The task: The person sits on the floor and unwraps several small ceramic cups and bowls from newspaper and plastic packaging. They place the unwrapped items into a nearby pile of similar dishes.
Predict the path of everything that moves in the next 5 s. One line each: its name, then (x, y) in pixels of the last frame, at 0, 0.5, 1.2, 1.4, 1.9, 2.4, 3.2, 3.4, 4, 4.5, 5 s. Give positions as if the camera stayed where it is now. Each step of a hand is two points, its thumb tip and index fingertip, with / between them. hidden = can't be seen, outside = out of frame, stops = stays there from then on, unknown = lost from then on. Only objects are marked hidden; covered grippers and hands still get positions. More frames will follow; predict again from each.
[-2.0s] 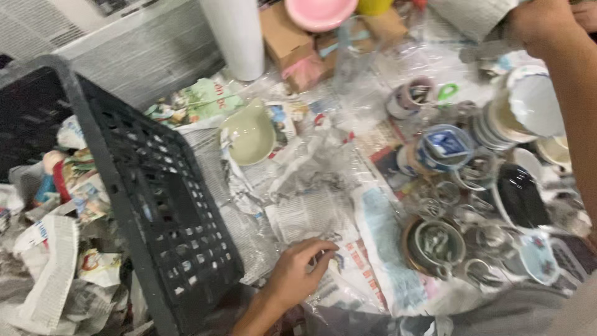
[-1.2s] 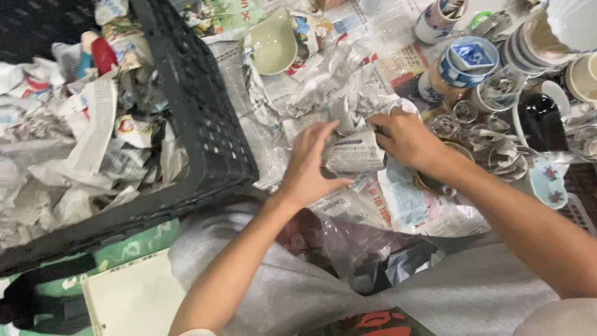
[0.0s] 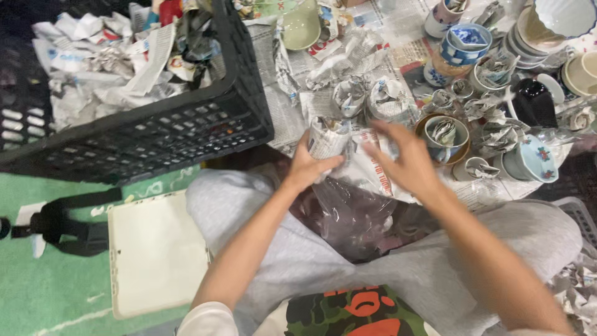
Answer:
newspaper wrapping sheet: (327, 138) (347, 203) (365, 238) (368, 244) (360, 243) (365, 250) (360, 253) (362, 253) (364, 243) (365, 213) (363, 200)
left hand: (341, 162)/(325, 130) (358, 224)/(350, 196) (364, 255)/(374, 223) (357, 247)/(373, 226) (364, 265)/(371, 234) (355, 245)/(372, 235) (357, 257)/(371, 243) (360, 256)/(371, 240) (360, 267)/(363, 214) (370, 240)/(364, 189) (356, 216)/(354, 182)
right hand: (366, 149)/(372, 121) (368, 221)/(367, 204) (371, 253)/(373, 239) (375, 249)/(376, 235) (369, 251)/(370, 227) (374, 247)/(375, 231) (369, 259)/(386, 240) (379, 254)/(388, 236) (386, 252)/(395, 245) (394, 221)/(402, 216) (383, 215)/(382, 205)

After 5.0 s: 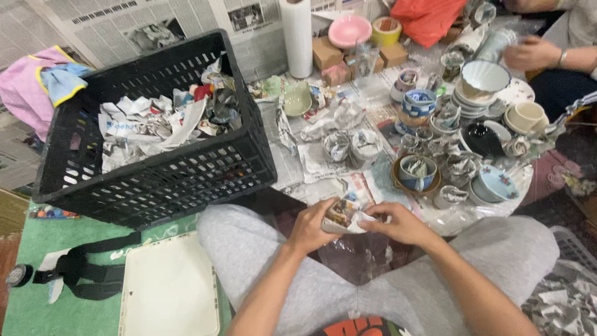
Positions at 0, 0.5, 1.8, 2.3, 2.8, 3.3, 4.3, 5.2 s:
newspaper wrapping sheet: (345, 217) (338, 206) (350, 222) (349, 216) (329, 194) (322, 199) (322, 197) (331, 195)
left hand: (341, 231)/(335, 198) (339, 223)/(323, 190) (346, 230)/(338, 199) (344, 231)/(337, 197) (340, 218)/(329, 197) (323, 211)/(331, 200) (324, 206)/(328, 200) (318, 201)/(324, 196)
right hand: (364, 228)/(363, 222) (363, 227)/(364, 219) (370, 233)/(364, 224) (371, 219)/(360, 190) (379, 194)/(378, 173) (337, 233)/(340, 201) (354, 212)/(351, 205) (365, 205)/(362, 199)

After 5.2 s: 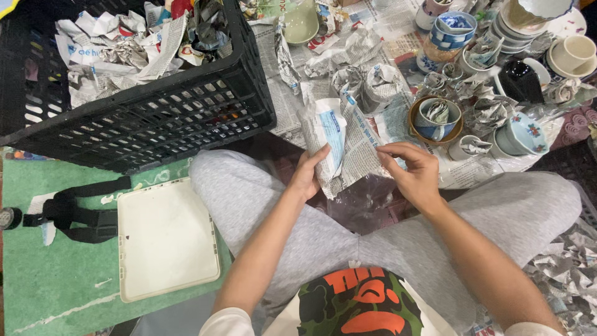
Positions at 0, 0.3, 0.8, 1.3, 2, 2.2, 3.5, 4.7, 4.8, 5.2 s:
newspaper wrapping sheet: (341, 142) (342, 142) (347, 141) (354, 142) (352, 148) (357, 149) (371, 157) (363, 182) (356, 187) (353, 177)
small blue ceramic cup: hidden hidden hidden (332, 144) (339, 157) (341, 159) (352, 168) (365, 163) (367, 161) (373, 158)
left hand: (326, 148)/(333, 141) (325, 146)/(331, 141) (321, 144)/(330, 141) (319, 142)/(327, 138) (331, 157)/(336, 147) (334, 160)/(339, 150) (342, 178)/(347, 158) (344, 187)/(351, 154) (345, 196)/(353, 157) (351, 186)/(352, 163)
right hand: (382, 156)/(379, 149) (384, 155)/(381, 148) (390, 151)/(388, 144) (401, 147)/(400, 141) (385, 155)/(386, 147) (387, 162)/(383, 153) (358, 183)/(357, 157) (367, 177)/(376, 167) (368, 177)/(375, 165) (372, 176)/(378, 164)

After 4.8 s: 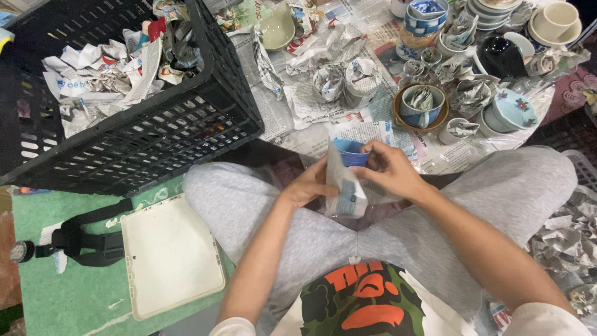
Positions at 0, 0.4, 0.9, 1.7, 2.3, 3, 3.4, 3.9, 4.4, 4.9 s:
newspaper wrapping sheet: (347, 182) (343, 173) (330, 160) (333, 156) (326, 150) (337, 165) (349, 168) (353, 190) (346, 199) (350, 207)
small blue ceramic cup: (352, 156) (358, 153) (368, 131) (374, 126) stops
left hand: (336, 193)/(341, 153) (341, 183)/(341, 159) (328, 158)/(327, 155) (322, 154)/(323, 149) (310, 148)/(316, 142) (326, 160)/(328, 154) (322, 170)/(328, 158) (307, 188)/(321, 186) (327, 178)/(342, 164) (339, 194)/(347, 198)
right hand: (356, 172)/(362, 159) (360, 170)/(365, 157) (365, 152)/(378, 136) (371, 145)/(379, 131) (343, 194)/(333, 176) (350, 172)/(364, 139) (363, 164)/(359, 154) (365, 175)/(362, 173) (363, 191)/(360, 187) (365, 195)/(361, 192)

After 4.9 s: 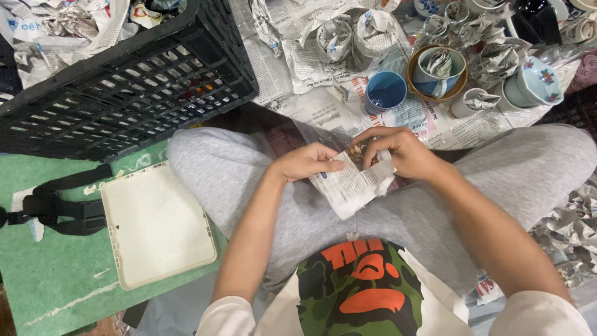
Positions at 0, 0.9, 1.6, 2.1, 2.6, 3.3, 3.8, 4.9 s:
newspaper wrapping sheet: (354, 181) (368, 161) (363, 124) (359, 153) (356, 149) (352, 147) (353, 163) (355, 152)
left hand: (342, 167)/(350, 171) (335, 155)/(340, 144) (336, 147)/(340, 141) (342, 152)/(348, 146) (326, 133)/(345, 130) (337, 138)/(344, 136) (345, 151)/(348, 147) (340, 153)/(351, 139)
right hand: (372, 169)/(367, 166) (381, 142)/(378, 136) (386, 127)/(389, 106) (369, 146)/(371, 114) (389, 143)/(366, 137) (380, 147)/(362, 137) (362, 167)/(355, 155) (377, 148)/(364, 140)

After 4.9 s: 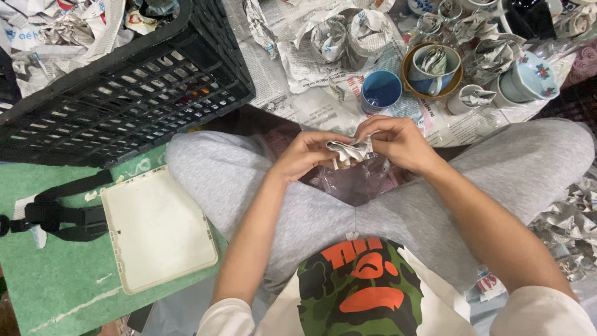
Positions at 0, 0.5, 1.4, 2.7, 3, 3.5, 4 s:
newspaper wrapping sheet: (351, 152) (343, 155) (348, 153) (352, 136) (395, 91) (383, 94) (377, 91)
left hand: (336, 154)/(347, 140) (339, 151)/(342, 141) (330, 153)/(344, 141) (342, 141)/(348, 135) (340, 137)/(345, 130) (345, 139)/(349, 134) (342, 133)/(346, 128)
right hand: (373, 148)/(360, 141) (362, 156)/(349, 147) (368, 147)/(355, 144) (369, 132)/(368, 123) (418, 89)/(421, 79) (376, 121)/(389, 86) (381, 112)/(391, 92)

